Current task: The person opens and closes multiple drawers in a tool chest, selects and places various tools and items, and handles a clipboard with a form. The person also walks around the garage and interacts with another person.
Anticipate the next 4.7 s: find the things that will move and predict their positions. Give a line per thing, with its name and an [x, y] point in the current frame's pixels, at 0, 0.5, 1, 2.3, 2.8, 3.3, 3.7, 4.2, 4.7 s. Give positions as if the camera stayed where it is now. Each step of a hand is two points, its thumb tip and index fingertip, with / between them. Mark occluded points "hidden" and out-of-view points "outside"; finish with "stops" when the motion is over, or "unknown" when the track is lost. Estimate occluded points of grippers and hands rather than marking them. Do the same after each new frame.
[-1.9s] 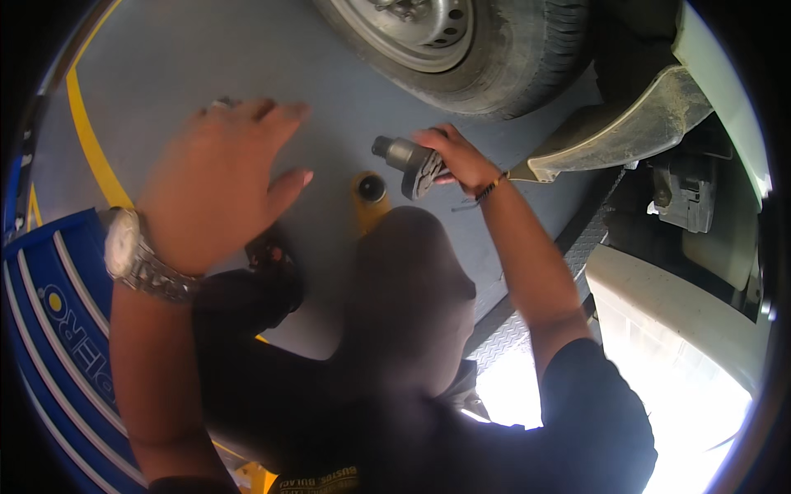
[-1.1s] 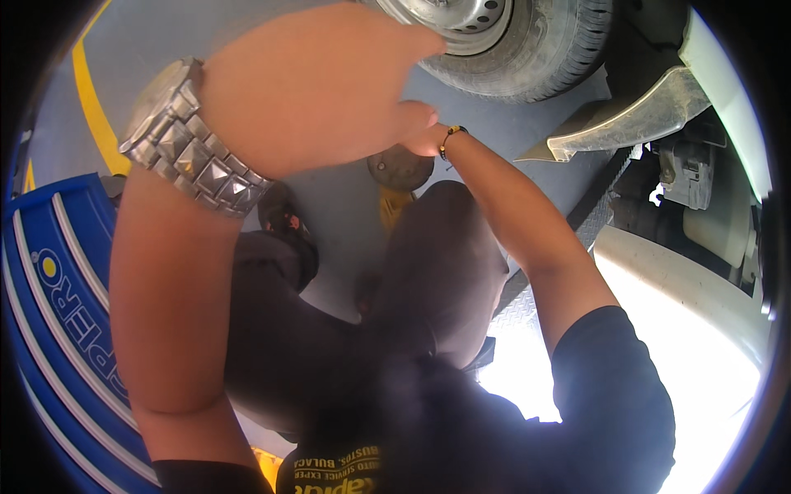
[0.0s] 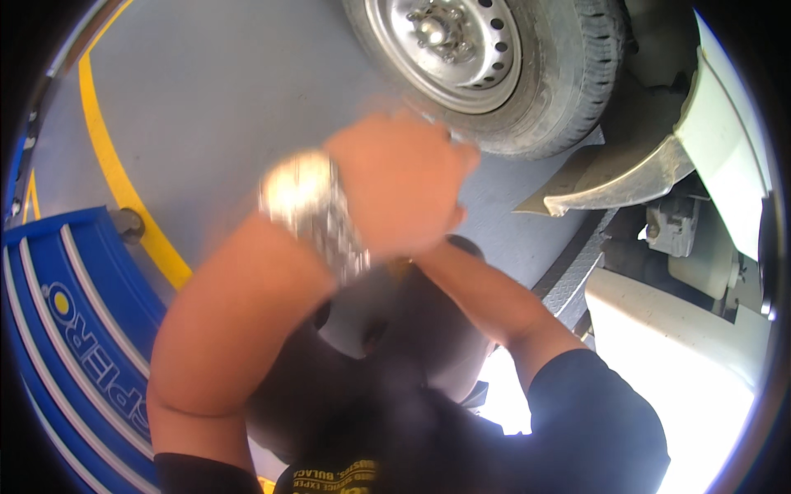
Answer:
left hand: [447, 201]/[455, 154] [414, 243]/[415, 215] unknown
right hand: [383, 236]/[388, 195] [386, 244]/[402, 196] [613, 444]/[617, 394] [462, 291]/[421, 192] unknown

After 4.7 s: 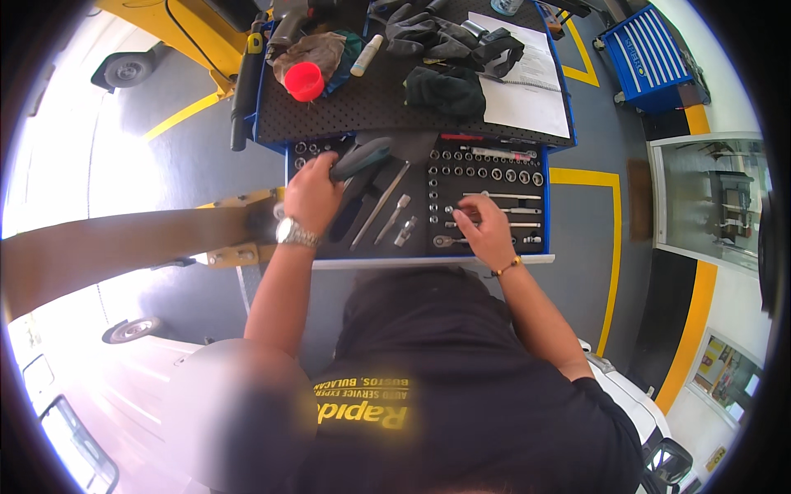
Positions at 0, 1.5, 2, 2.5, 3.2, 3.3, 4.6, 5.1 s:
ratchet wrench with dark teal handle: [340, 169] [402, 294] [471, 330] [370, 228] [364, 212] [364, 211] [365, 186] [365, 186]
chrome socket: hidden hidden [348, 266] [293, 244] [303, 230] [303, 229] [298, 238] hidden
left hand: [343, 177]/[334, 156] [363, 288]/[368, 256] [388, 279]/[387, 262] [304, 241]/[293, 233] [310, 237]/[301, 228] [310, 238]/[300, 227] [368, 256]/[368, 245] [395, 1]/outside
right hand: [459, 212]/[463, 208] [435, 303]/[446, 287] [488, 303]/[470, 307] [419, 184]/[400, 187] [389, 178]/[407, 170] [390, 179]/[407, 171] [422, 201]/[419, 189] [516, 248]/[531, 233]

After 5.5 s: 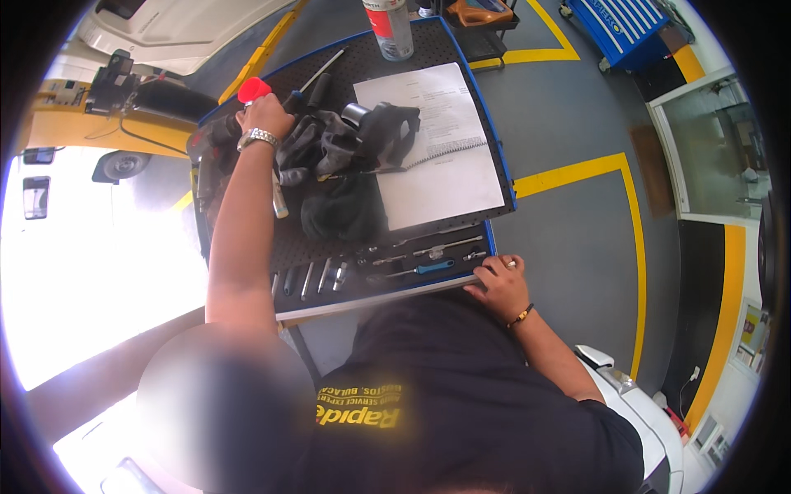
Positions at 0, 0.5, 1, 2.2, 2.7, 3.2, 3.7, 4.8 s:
drawer of ratchets and sockets: [386, 274] [380, 259] [370, 236] [370, 236] [370, 236] [370, 236] [370, 236] hidden
large blue and black screwdriver: [304, 89] [248, 172] [336, 397] [434, 290] [392, 268] [398, 276] [389, 264] hidden
drawer of screwdrivers, hammer and pliers: hidden hidden [382, 245] [393, 287] [394, 291] [392, 293] [394, 292] [379, 278]
grey work gloves with red cuffs: [319, 144] [319, 144] [319, 144] [319, 144] [319, 144] [319, 144] [319, 144] [297, 128]
dark green cloth: [344, 210] [344, 210] [344, 210] [344, 210] [344, 210] [344, 210] [344, 210] [306, 148]
left hand: [285, 115]/[276, 104] [233, 243]/[212, 222] [302, 378]/[323, 371] [434, 330]/[448, 323] [407, 277]/[391, 259] [403, 266]/[386, 239] [411, 270]/[402, 249] [269, 152]/[262, 135]
right hand: [471, 288]/[481, 275] [476, 253]/[509, 234] [465, 208]/[453, 212] [467, 321]/[470, 323] [471, 335]/[472, 338] [479, 336]/[499, 310] [492, 326]/[497, 302] [413, 221]/[413, 194]

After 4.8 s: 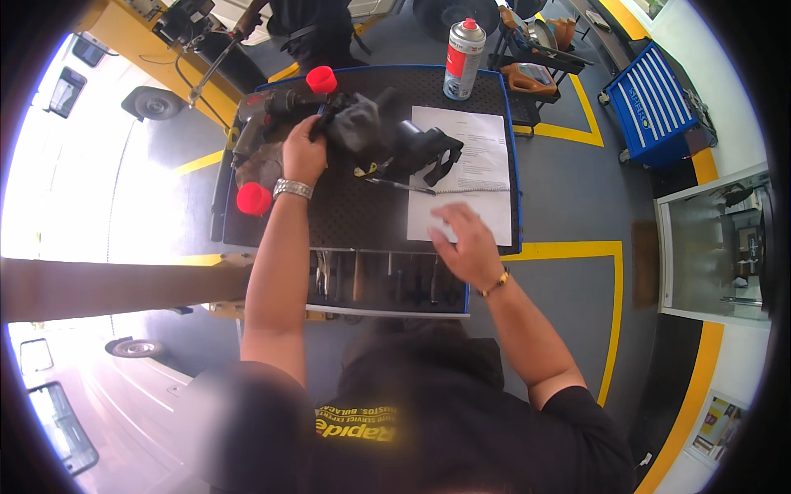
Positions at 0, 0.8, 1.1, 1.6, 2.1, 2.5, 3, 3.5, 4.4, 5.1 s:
grey work gloves with red cuffs: [355, 123] [339, 268] [325, 230] [329, 187] [329, 187] [329, 187] [318, 167] [477, 203] [324, 332] [326, 340]
dark green cloth: [352, 146] [343, 298] [346, 269] [331, 221] stops
small white bottle: [311, 170] [311, 170] [311, 170] [311, 170] [312, 154] [312, 143] [314, 160] hidden hidden hidden
black strap bundle: [426, 153] [363, 127] stops
left hand: [321, 135]/[320, 118] [320, 294]/[316, 273] [308, 234]/[313, 214] [288, 185]/[297, 173] [290, 162]/[313, 146] [286, 146]/[296, 132] [302, 174]/[306, 154] [317, 200]/[315, 184] [303, 352]/[277, 333] [328, 349]/[316, 333]
right hand: [432, 236]/[438, 213] [363, 153]/[362, 111] [371, 198]/[360, 184] [418, 198]/[425, 188] [435, 222]/[441, 213] [383, 205]/[389, 190] [359, 141]/[362, 132] [524, 196]/[531, 186] [368, 320]/[363, 312] [333, 347]/[326, 339]

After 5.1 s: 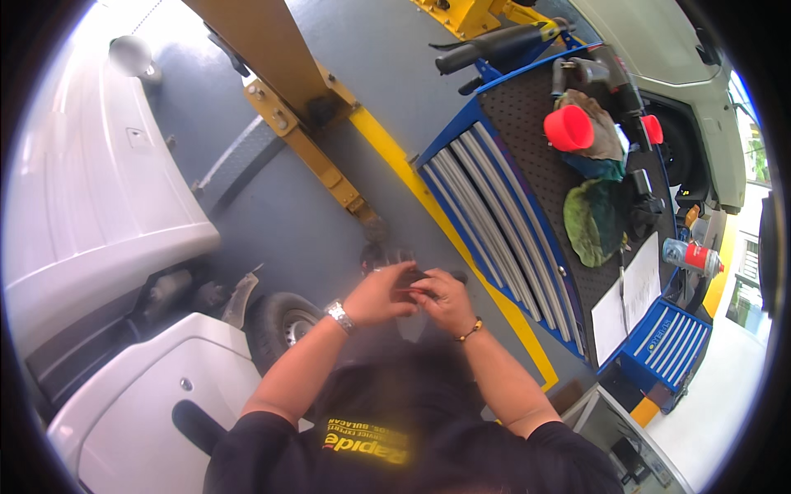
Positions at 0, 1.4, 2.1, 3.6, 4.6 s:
grey work gloves with red cuffs: [414, 282] [434, 271] [402, 271] [391, 274] [413, 263]
black impact bit socket: hidden [633, 124] [635, 127] [489, 289] hidden
left hand: [411, 295]/[411, 266] [428, 284]/[426, 274] [419, 293]/[418, 283] [382, 287]/[385, 281] [414, 259]/[416, 249]
right hand: [415, 297]/[416, 283] [620, 116]/[632, 124] [623, 121]/[631, 128] [502, 283]/[502, 281] [481, 298]/[485, 288]

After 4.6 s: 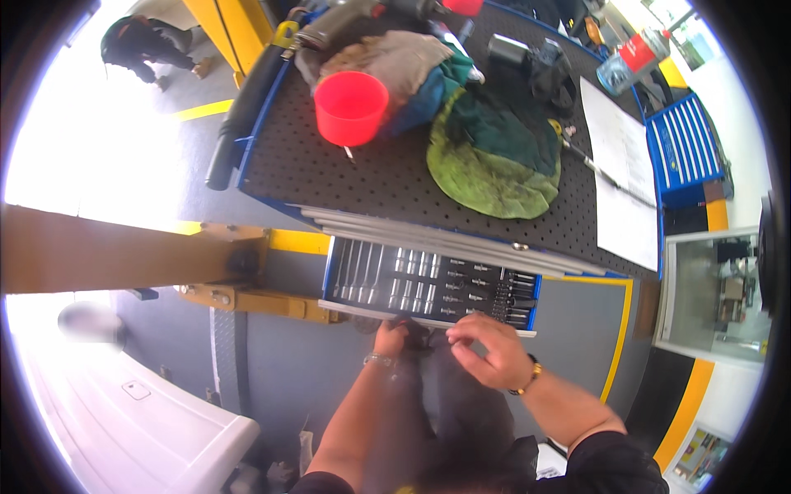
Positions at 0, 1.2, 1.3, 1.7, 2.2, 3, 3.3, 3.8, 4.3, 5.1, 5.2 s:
grey work gloves with red cuffs: [408, 331] [408, 280] [411, 271] [425, 282] [404, 353] [396, 317] [391, 350] [383, 364] [422, 369] [414, 391] [415, 390]
grey and red impact wrench: [352, 17] [657, 283] [617, 312] [490, 352] [382, 298] [392, 254] hidden hidden hidden hidden hidden
drawer of deep sockets and bits: [430, 284] [430, 284] [430, 284] [430, 284] [430, 284] [430, 284] [449, 257] [445, 267] [435, 306] [427, 314] [427, 314]
deep drawer of assorted equipment: hidden [420, 260] [422, 259] [429, 258] [405, 295] [427, 265] hidden hidden hidden hidden hidden
left hand: [404, 329]/[400, 318] [412, 289]/[403, 278] [414, 275]/[403, 264] [412, 275]/[405, 261] [398, 342]/[390, 329] [399, 322]/[404, 308] [390, 357]/[395, 346] [381, 362]/[381, 354] [411, 368]/[412, 356] [405, 385]/[405, 375] [407, 384]/[406, 373]
right hand: [463, 346]/[459, 335] [681, 282]/[624, 211] [636, 340]/[591, 269] [503, 375]/[495, 352] [391, 305]/[394, 307] [503, 332]/[502, 329] [549, 272]/[540, 267] [531, 284]/[512, 282] [514, 339]/[522, 328] [471, 334]/[475, 317] [469, 331]/[472, 316]

